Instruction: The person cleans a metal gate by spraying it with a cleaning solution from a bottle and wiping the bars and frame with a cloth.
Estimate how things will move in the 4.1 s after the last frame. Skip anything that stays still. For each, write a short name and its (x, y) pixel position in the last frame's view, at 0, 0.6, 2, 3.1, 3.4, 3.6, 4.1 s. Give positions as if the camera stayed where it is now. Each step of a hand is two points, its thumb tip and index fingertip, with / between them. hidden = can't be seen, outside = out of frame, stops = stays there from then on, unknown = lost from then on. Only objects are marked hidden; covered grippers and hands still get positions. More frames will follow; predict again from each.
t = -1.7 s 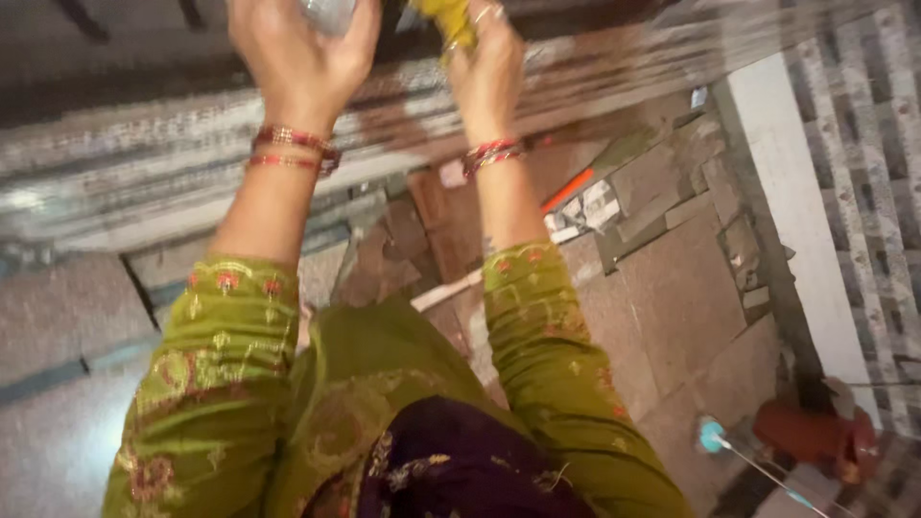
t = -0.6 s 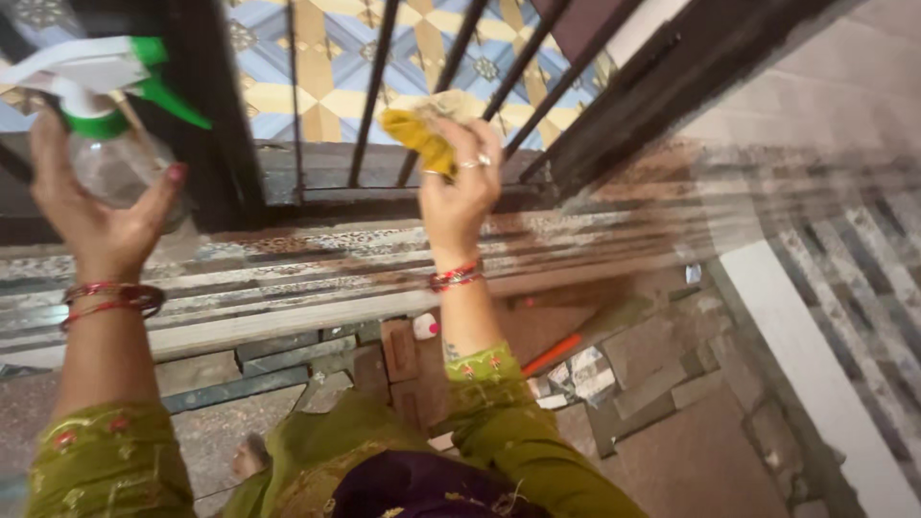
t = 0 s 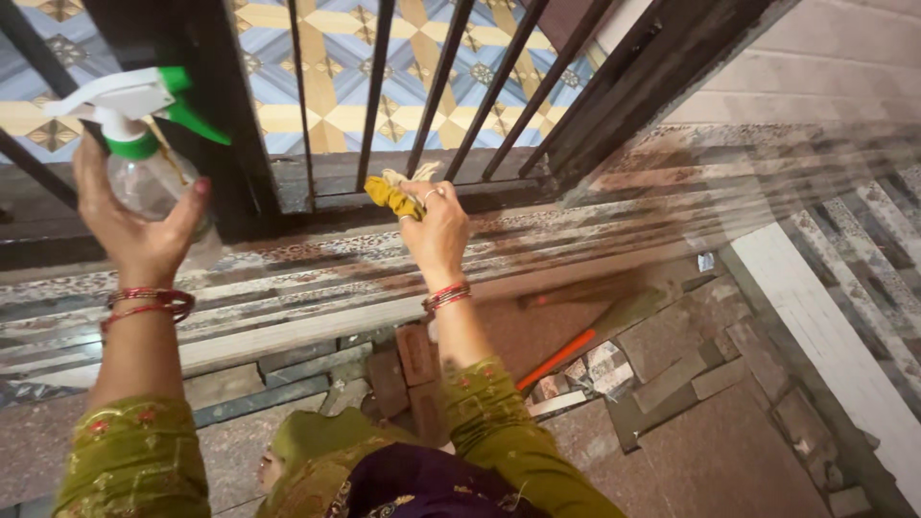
clear spray bottle with white and green trigger: (144, 168) (143, 167) (333, 150) stops
yellow cleaning cloth: (399, 193) (372, 192) (454, 160) (490, 171) (562, 142) (555, 132) (557, 168)
left hand: (202, 186)/(103, 129) (204, 186)/(103, 124) (364, 167)/(293, 103) (371, 167)/(294, 105) stops
right hand: (407, 204)/(405, 180) (383, 203)/(383, 179) (459, 179)/(459, 155) (495, 184)/(510, 163) (553, 156)/(574, 137) (545, 142)/(574, 129) (553, 173)/(574, 158)

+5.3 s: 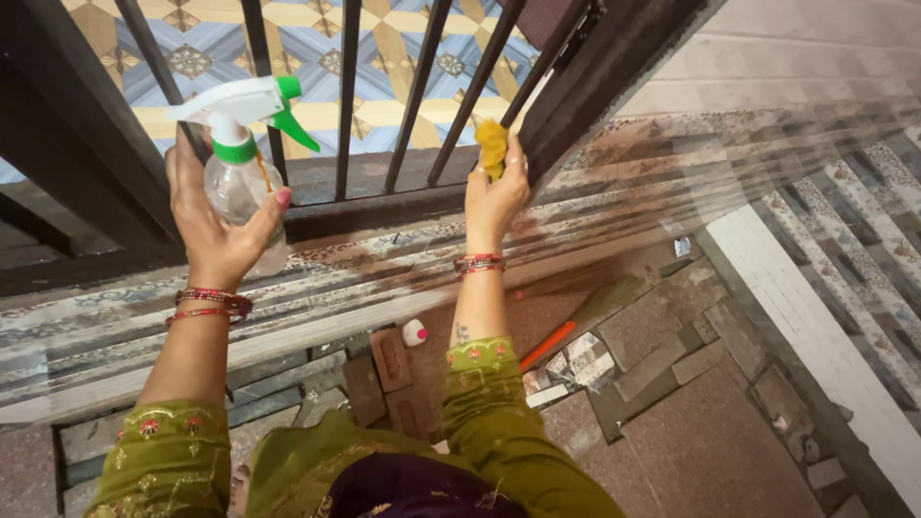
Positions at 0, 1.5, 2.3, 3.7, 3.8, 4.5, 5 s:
clear spray bottle with white and green trigger: (240, 176) (234, 179) (229, 185) (185, 206) (179, 211) (122, 230) (169, 193)
yellow cleaning cloth: (492, 145) (426, 185) (382, 193) (256, 204) (258, 212) (200, 165) (257, 204)
left hand: (289, 189)/(185, 123) (278, 197)/(173, 118) (270, 204)/(157, 108) (229, 233)/(166, 145) (225, 237)/(164, 149) (180, 245)/(117, 184) (223, 212)/(128, 133)
right hand: (484, 163)/(511, 134) (418, 194)/(439, 172) (380, 205)/(396, 172) (273, 217)/(246, 178) (272, 222)/(246, 189) (208, 191)/(199, 150) (261, 230)/(254, 199)

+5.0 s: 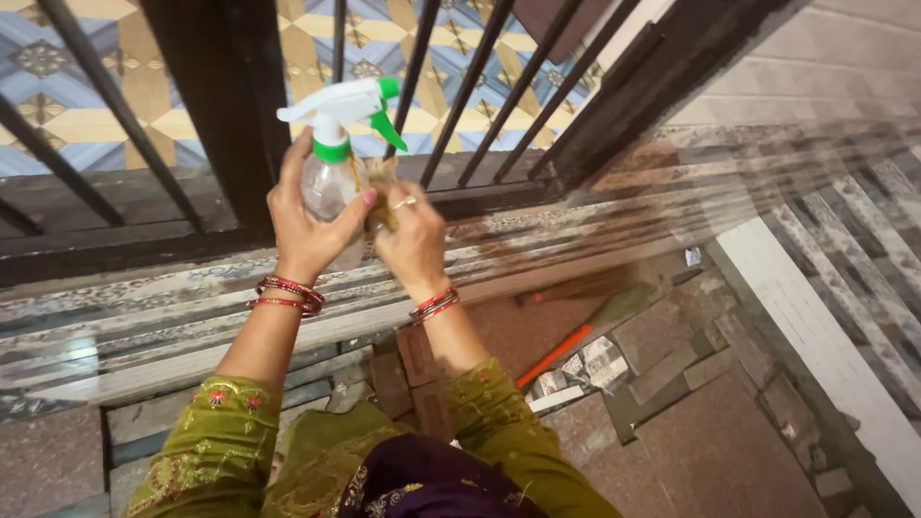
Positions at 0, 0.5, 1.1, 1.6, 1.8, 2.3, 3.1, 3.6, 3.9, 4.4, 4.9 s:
clear spray bottle with white and green trigger: (332, 176) (343, 160) (346, 164) (348, 161) (358, 163) stops
yellow cleaning cloth: (381, 190) (398, 176) (453, 138) (426, 194) (455, 181) (478, 165) (522, 159) (540, 178) (572, 139) (542, 186) (556, 161)
left hand: (370, 193)/(310, 126) (380, 169)/(324, 110) (381, 170)/(325, 112) (383, 169)/(323, 109) (388, 171)/(321, 105) (384, 173)/(319, 106) (389, 173)/(322, 106) (389, 175)/(325, 115) (391, 175)/(325, 109) (391, 175)/(330, 115) (389, 177)/(330, 117)
right hand: (381, 212)/(381, 185) (389, 185)/(390, 160) (453, 153)/(464, 130) (425, 200)/(432, 184) (453, 184)/(470, 170) (472, 173)/(487, 161) (516, 171)/(523, 153) (539, 178)/(552, 170) (571, 135)/(586, 138) (547, 174)/(563, 171) (558, 163)/(568, 145)

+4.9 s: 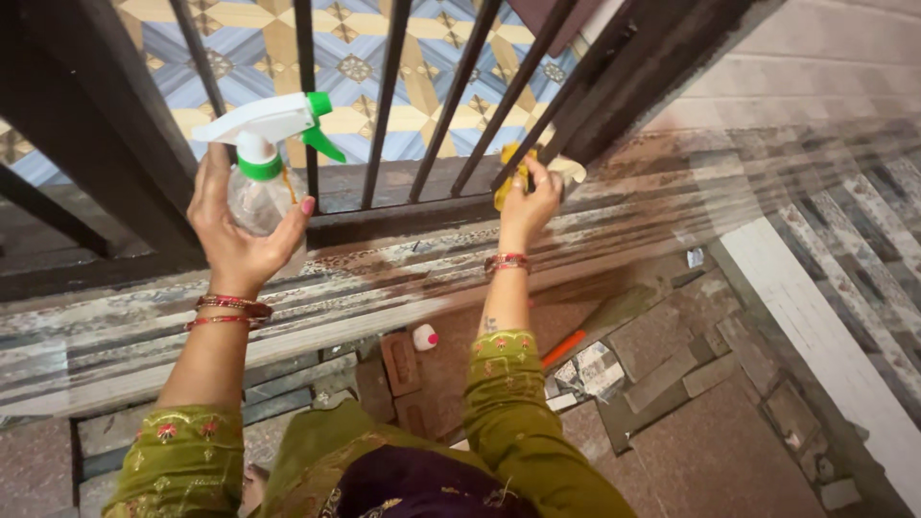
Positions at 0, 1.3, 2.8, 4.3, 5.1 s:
clear spray bottle with white and green trigger: (263, 190) (265, 189) (261, 190) (248, 192) (243, 192)
yellow cleaning cloth: (521, 171) (522, 217) (544, 176) (453, 181) (410, 178)
left hand: (305, 199)/(219, 133) (311, 203)/(226, 132) (303, 203)/(215, 134) (290, 204)/(185, 116) (287, 204)/(179, 117)
right hand: (524, 173)/(534, 154) (521, 220)/(531, 208) (532, 181)/(555, 166) (450, 190)/(473, 166) (402, 191)/(432, 164)

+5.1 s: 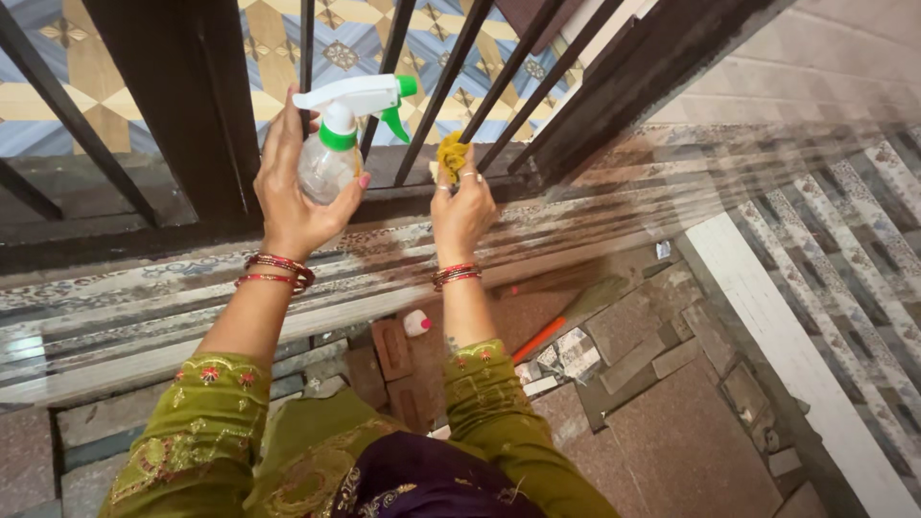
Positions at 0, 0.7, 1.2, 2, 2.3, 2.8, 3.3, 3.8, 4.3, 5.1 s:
clear spray bottle with white and green trigger: (332, 160) (330, 160) (332, 164) (296, 170) (182, 206) (102, 149) (101, 154) (110, 154) stops
yellow cleaning cloth: (450, 157) (410, 158) (387, 172) (362, 167) (293, 148) (306, 202) (335, 181) (442, 131) (396, 191) (453, 181)
left hand: (366, 172)/(288, 88) (365, 177)/(286, 85) (364, 180)/(289, 89) (337, 191)/(264, 111) (238, 206)/(147, 154) (168, 149)/(33, 92) (163, 151)/(19, 92) (170, 157)/(31, 99) (170, 156)/(27, 94) (180, 170)/(40, 97)
right hand: (442, 169)/(471, 145) (406, 168)/(429, 136) (392, 189)/(402, 152) (364, 190)/(370, 158) (311, 183)/(293, 147) (318, 221)/(303, 196) (349, 204)/(326, 172) (423, 173)/(426, 136) (399, 215)/(388, 189) (449, 199)/(457, 174)

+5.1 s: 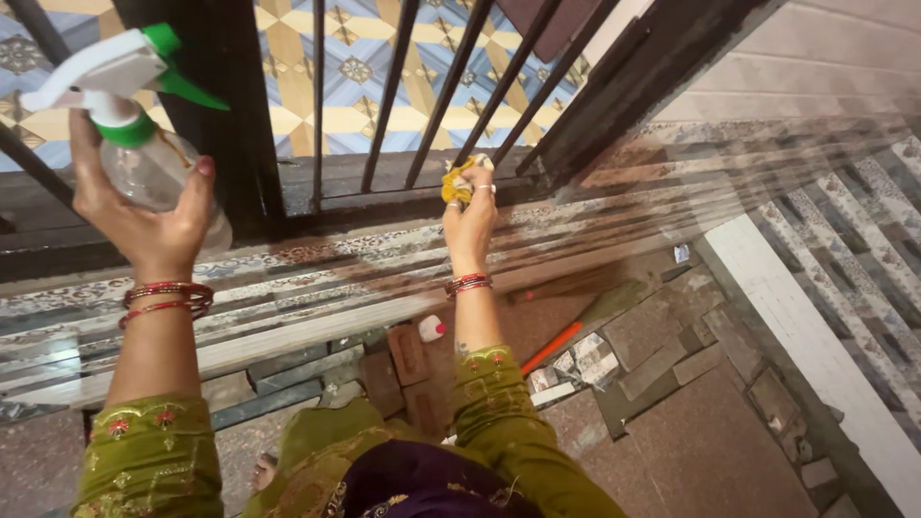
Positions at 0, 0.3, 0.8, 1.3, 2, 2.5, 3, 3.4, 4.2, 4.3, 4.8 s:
clear spray bottle with white and green trigger: (142, 161) (143, 158) (141, 158) (137, 156) (154, 173) (150, 173) (141, 163) (139, 155) (165, 249) (188, 242) (253, 203)
yellow cleaning cloth: (462, 180) (534, 149) (498, 161) (556, 136) (585, 159) (566, 154) (533, 173) (426, 166) (237, 200) (140, 191) (32, 181)
left hand: (205, 171)/(83, 106) (205, 170)/(89, 116) (205, 174)/(87, 116) (191, 180)/(130, 142) (198, 165)/(145, 133) (188, 175)/(148, 145) (203, 166)/(109, 121) (201, 164)/(84, 113) (211, 274)/(159, 202) (210, 273)/(160, 200) (84, 219)/(26, 154)
right hand: (458, 198)/(466, 173) (516, 174)/(544, 143) (491, 179)/(512, 152) (541, 145)/(571, 128) (572, 166)/(592, 155) (555, 164)/(575, 150) (520, 180)/(536, 163) (418, 182)/(431, 148) (233, 218)/(236, 193) (224, 213)/(228, 178) (217, 267)/(241, 189)

